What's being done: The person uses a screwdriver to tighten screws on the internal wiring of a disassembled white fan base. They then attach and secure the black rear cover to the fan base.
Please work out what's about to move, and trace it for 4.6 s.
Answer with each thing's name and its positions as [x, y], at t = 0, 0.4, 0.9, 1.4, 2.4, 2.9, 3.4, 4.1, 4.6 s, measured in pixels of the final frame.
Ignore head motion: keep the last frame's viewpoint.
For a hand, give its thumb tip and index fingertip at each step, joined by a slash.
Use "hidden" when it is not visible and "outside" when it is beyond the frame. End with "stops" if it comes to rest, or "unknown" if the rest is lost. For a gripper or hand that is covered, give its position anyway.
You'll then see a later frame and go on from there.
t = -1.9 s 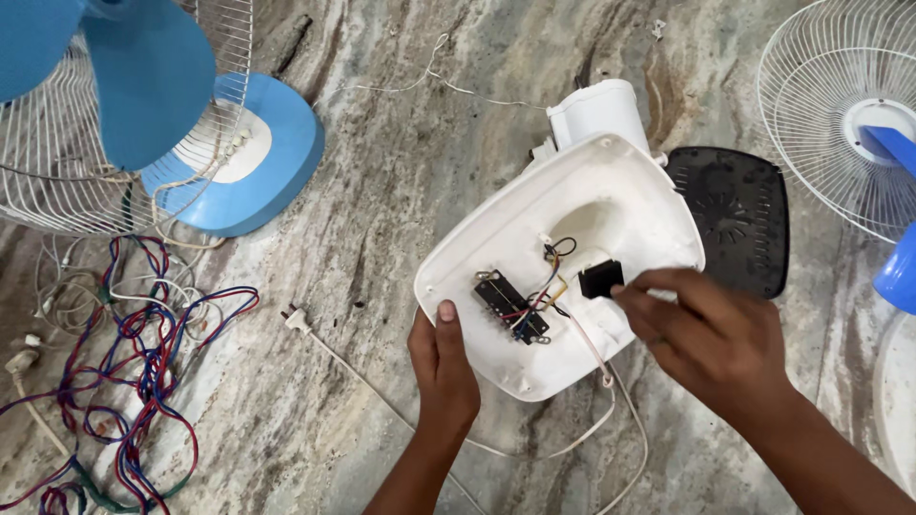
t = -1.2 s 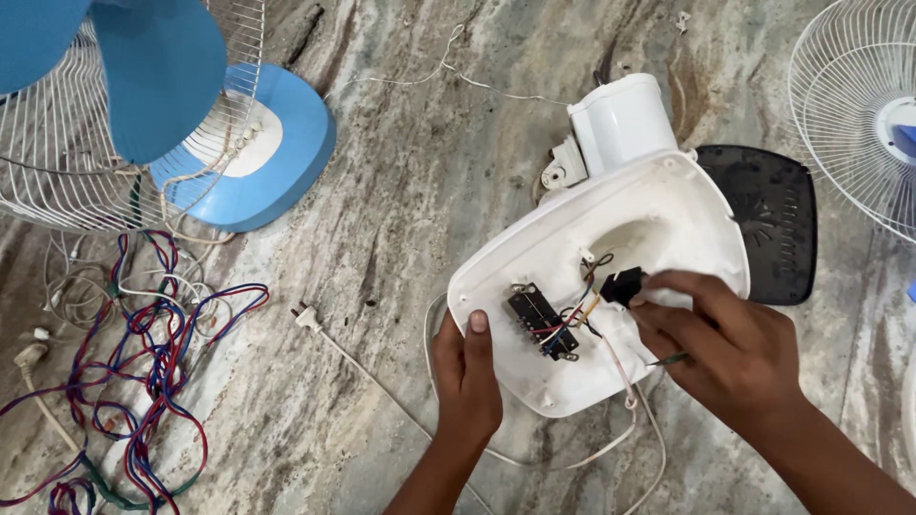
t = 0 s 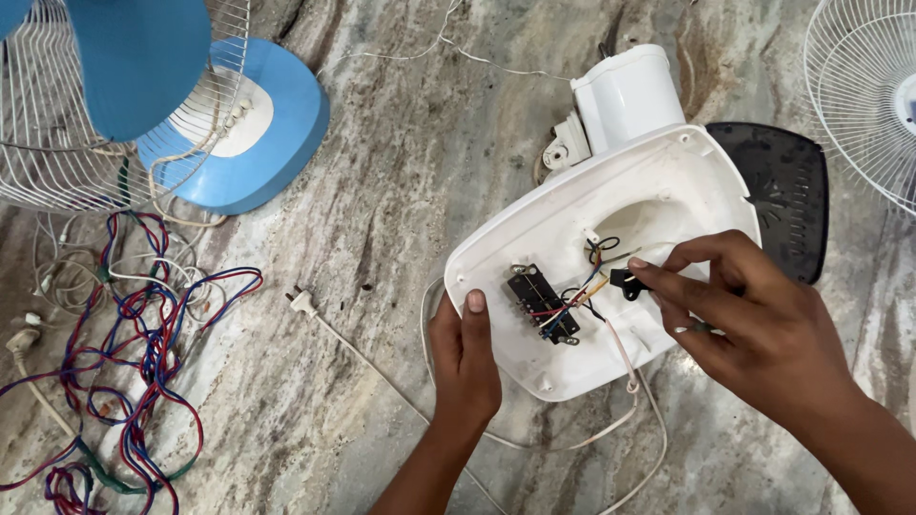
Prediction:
white fan base with motor housing: [601, 257] [598, 258] [595, 260] [601, 270] [625, 287] [621, 280] [620, 275] [626, 259] [638, 264]
green screwdriver: [698, 328] [685, 330] [699, 339] [692, 337] [681, 316] [667, 318] [643, 328] [659, 362] [667, 361]
small black capacitor: [628, 282] [620, 283] [624, 286] [636, 293] [649, 269] [639, 266] [641, 256] [636, 257] [638, 266]
left hand: [475, 294]/[491, 273] [471, 293]/[490, 273] [466, 292]/[488, 278] [472, 293]/[489, 270] [534, 318]/[532, 305] [512, 302]/[520, 279] [516, 301]/[520, 283] [531, 312]/[527, 281] [556, 330]/[540, 324]
right hand: [669, 317]/[635, 268] [657, 317]/[625, 273] [649, 312]/[633, 264] [662, 330]/[657, 277] [653, 293]/[659, 277] [663, 305]/[652, 263] [638, 312]/[617, 290] [607, 338]/[604, 303] [611, 341]/[608, 317]

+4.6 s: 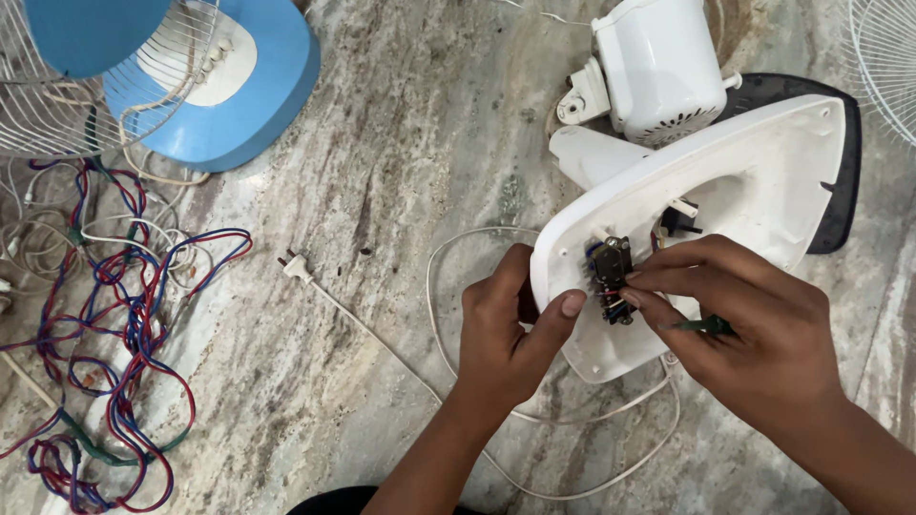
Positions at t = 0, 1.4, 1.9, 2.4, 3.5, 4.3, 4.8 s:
white fan base with motor housing: [680, 217] [666, 203] [639, 183] [631, 184] [618, 193] [583, 201] [552, 193]
green screwdriver: [704, 326] [690, 315] [697, 313] [637, 316] [603, 300] [729, 314] [793, 204]
small black capacitor: [680, 219] [670, 199] [646, 171] [641, 175] [622, 181] [607, 178] [586, 164]
left hand: [581, 289]/[561, 283] [543, 267]/[546, 246] [487, 245]/[506, 213] [476, 241]/[496, 211] [506, 245]/[503, 243] [452, 234]/[467, 221] [419, 224]/[429, 193]
right hand: [640, 303]/[639, 277] [647, 289]/[639, 267] [659, 326]/[675, 284] [689, 363]/[666, 315] [624, 332]/[625, 306] [693, 273]/[678, 295] [755, 220]/[772, 213]

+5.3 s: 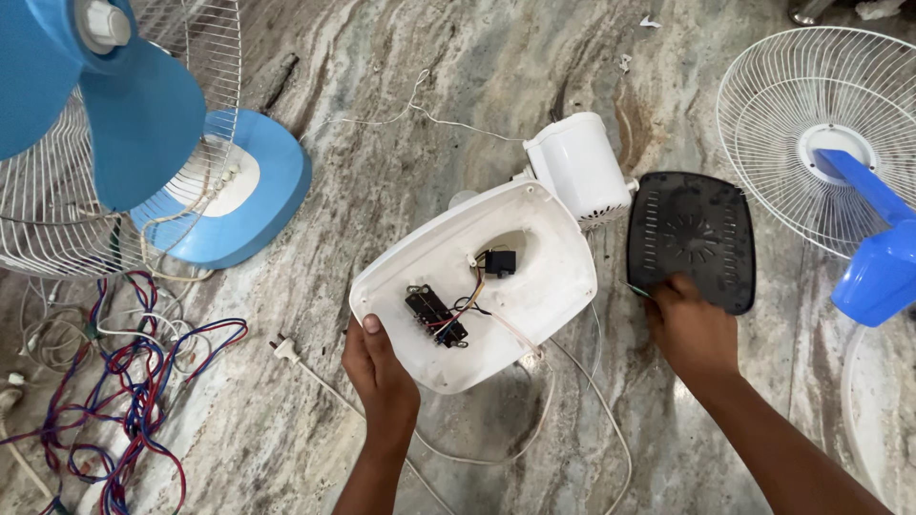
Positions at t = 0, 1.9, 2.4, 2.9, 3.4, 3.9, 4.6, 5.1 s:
white fan base with motor housing: [477, 285] [443, 215] [428, 275] [397, 248] [579, 186] [583, 185] [577, 183] [582, 191]
black vented base cover: [691, 240] hidden [499, 218] [459, 259] [460, 260] [457, 260] [449, 263] [447, 263]
green screwdriver: [641, 292] hidden [659, 311] [625, 338] [626, 347] [639, 340] [634, 349] [629, 347]
small black capacitor: [499, 263] [449, 189] hidden hidden hidden hidden hidden hidden
left hand: [370, 319]/[388, 297] [405, 311]/[417, 279] [495, 344]/[488, 297] [502, 352]/[489, 307] [489, 341]/[488, 302] [486, 342]/[488, 303] [497, 348]/[495, 305] [488, 344]/[482, 297]

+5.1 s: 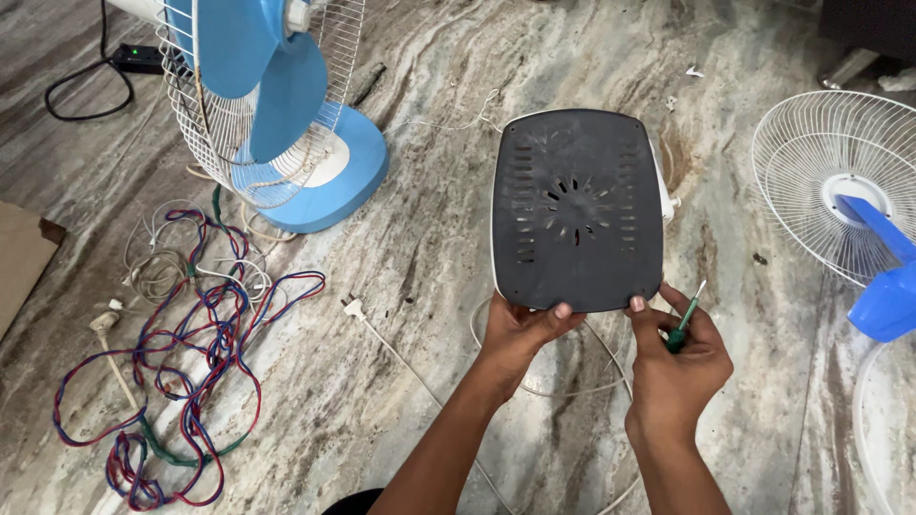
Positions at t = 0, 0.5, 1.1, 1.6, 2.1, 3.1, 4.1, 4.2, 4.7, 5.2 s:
black vented base cover: [577, 210] [575, 209] [575, 208] [570, 207] [572, 213] [555, 222] [539, 234] [533, 235] [543, 228] [562, 217]
green screwdriver: [684, 320] [684, 321] [685, 323] [677, 320] [674, 327] hidden outside outside outside outside
black rubber foot with screw: hidden hidden hidden hidden hidden hidden hidden hidden outside [867, 280]
left hand: [569, 302]/[555, 272] [571, 304]/[562, 279] [577, 310]/[565, 283] [573, 308]/[552, 272] [565, 300]/[543, 269] [540, 302]/[500, 263] [522, 310]/[483, 266] [516, 311]/[477, 271] [524, 304]/[479, 261] [533, 289]/[484, 250]
right hand: [636, 302]/[660, 285] [633, 303]/[660, 289] [631, 304]/[661, 287] [627, 308]/[651, 289] [624, 316]/[640, 305] outside outside outside outside [886, 295]/[883, 290]

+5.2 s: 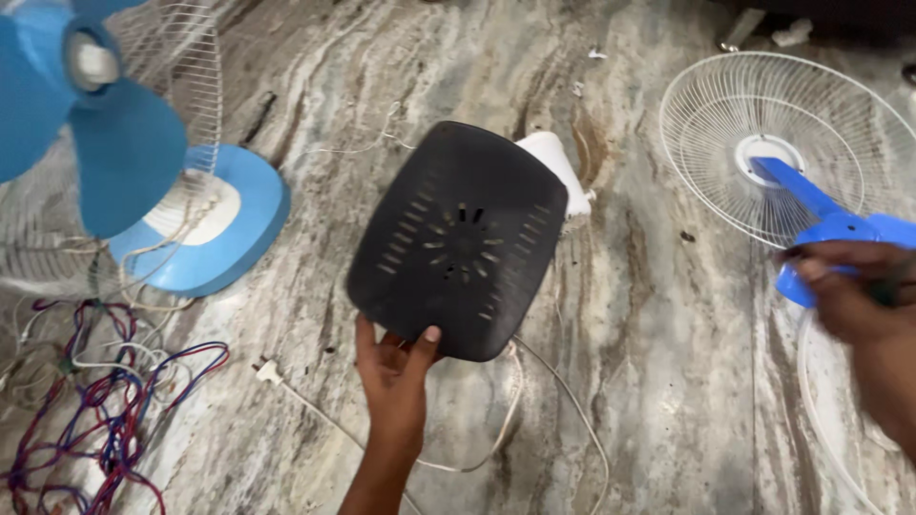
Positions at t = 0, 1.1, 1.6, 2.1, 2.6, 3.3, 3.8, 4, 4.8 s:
white fan base with motor housing: [558, 172] [477, 226] [478, 233] [475, 236] [474, 235] [460, 222] [458, 223] [459, 224] [460, 232]
black vented base cover: [458, 240] [519, 255] [516, 259] [513, 259] [513, 256] [504, 253] [504, 254] [503, 254] [500, 262]
green screwdriver: [887, 286] [522, 332] [519, 338] [510, 349] [504, 345] [520, 314] [501, 328] [501, 331] [466, 315]
black rubber foot with screw: [790, 256] [462, 304] [463, 308] [452, 309] [446, 307] [438, 302] [440, 301] [439, 301] [446, 305]
left hand: [434, 330]/[381, 291] [479, 357]/[420, 281] [481, 357]/[422, 280] [480, 358]/[425, 282] [483, 359]/[423, 286] [474, 355]/[429, 296] [473, 356]/[425, 292] [471, 354]/[424, 293] [472, 356]/[433, 294]
right hand: [811, 272]/[808, 265] [470, 317]/[477, 302] [468, 322]/[474, 304] [465, 321]/[466, 304] [460, 322]/[461, 301] [512, 334]/[501, 290] [495, 342]/[481, 308] stops

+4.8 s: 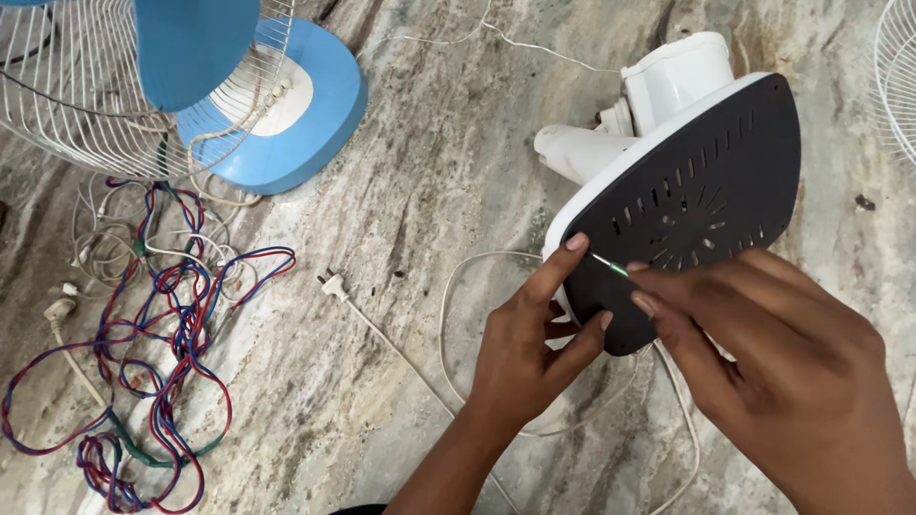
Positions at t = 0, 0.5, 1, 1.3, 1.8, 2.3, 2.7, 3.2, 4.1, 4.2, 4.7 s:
green screwdriver: [624, 272] [676, 302] [652, 289] [685, 303] [640, 281] [690, 304] [686, 307] [675, 300] [679, 303] stops
right hand: [659, 313]/[654, 269] [659, 307]/[669, 277] [654, 309]/[664, 276] [657, 305]/[674, 275] [658, 303]/[671, 281] [666, 307]/[680, 283] [660, 309]/[676, 285] [653, 306]/[667, 279] [649, 304]/[668, 278] [660, 304]/[676, 280] [654, 314]/[668, 285]

